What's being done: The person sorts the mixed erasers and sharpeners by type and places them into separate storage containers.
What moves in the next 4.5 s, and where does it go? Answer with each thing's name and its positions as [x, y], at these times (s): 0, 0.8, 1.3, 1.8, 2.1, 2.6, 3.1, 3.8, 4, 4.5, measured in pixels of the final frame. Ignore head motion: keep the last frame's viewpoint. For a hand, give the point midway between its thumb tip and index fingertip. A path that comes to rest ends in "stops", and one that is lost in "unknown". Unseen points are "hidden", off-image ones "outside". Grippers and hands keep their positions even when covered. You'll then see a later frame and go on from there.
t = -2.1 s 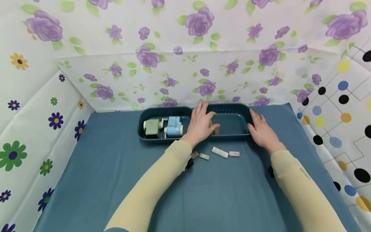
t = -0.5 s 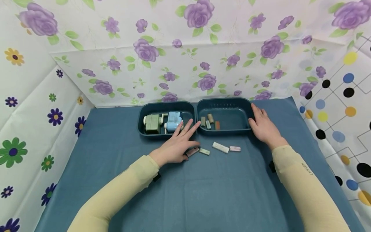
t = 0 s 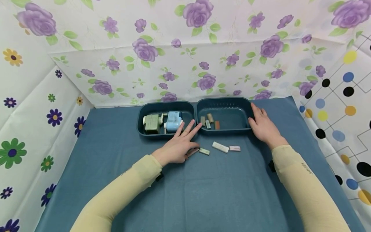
pink patterned eraser: [192, 152] [189, 153] [187, 153] [187, 153] [188, 154] [209, 128] [216, 114] [222, 116] [222, 116] [221, 120]
left hand: [194, 149] [185, 152] [184, 153] [184, 153] [185, 152] [207, 128] [215, 115] [219, 117] stops

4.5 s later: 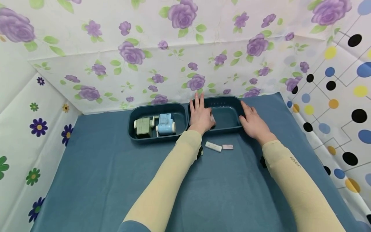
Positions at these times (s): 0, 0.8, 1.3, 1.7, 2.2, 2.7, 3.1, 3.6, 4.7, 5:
left hand: [212, 118] [211, 111] [206, 112] [200, 115] [195, 127] [197, 152] [195, 152] [199, 152] [197, 152] [195, 155]

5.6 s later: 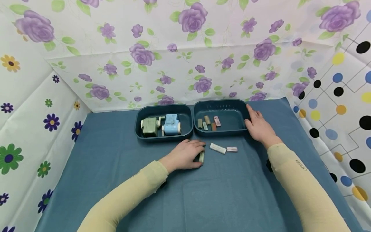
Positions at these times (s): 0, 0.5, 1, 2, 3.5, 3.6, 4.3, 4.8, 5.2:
small green eraser: [202, 157] [201, 157] [200, 157] [201, 157] [222, 118] [221, 119] [223, 125] stops
left hand: [202, 156] [201, 156] [200, 157] [201, 157] [220, 119] [221, 119] [221, 125] [221, 123] [218, 122]

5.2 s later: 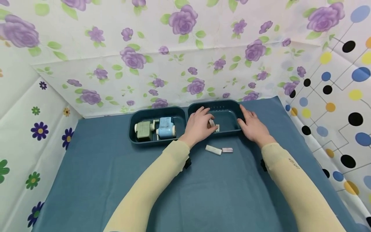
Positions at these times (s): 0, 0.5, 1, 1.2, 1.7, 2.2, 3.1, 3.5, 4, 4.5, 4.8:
long white eraser: [213, 150] [213, 150] [215, 151] [215, 153] [214, 153] [210, 140] [216, 126] [219, 123] [222, 125] stops
left hand: [213, 124] [214, 145] [210, 150] [210, 152] [210, 153] [207, 139] [212, 125] [215, 121] [218, 122] [220, 124] [221, 124]

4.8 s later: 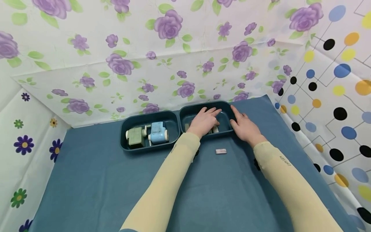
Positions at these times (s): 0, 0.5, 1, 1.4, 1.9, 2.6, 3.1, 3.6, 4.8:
left hand: [213, 125] [211, 125] [210, 123] [208, 121] [210, 123] [220, 142] [219, 151] stops

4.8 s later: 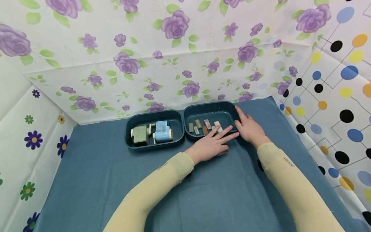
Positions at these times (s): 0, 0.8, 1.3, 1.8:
small pale pink eraser: [223, 153] [217, 152] [218, 146] [212, 136]
left hand: [223, 150] [214, 152] [215, 147] [209, 137]

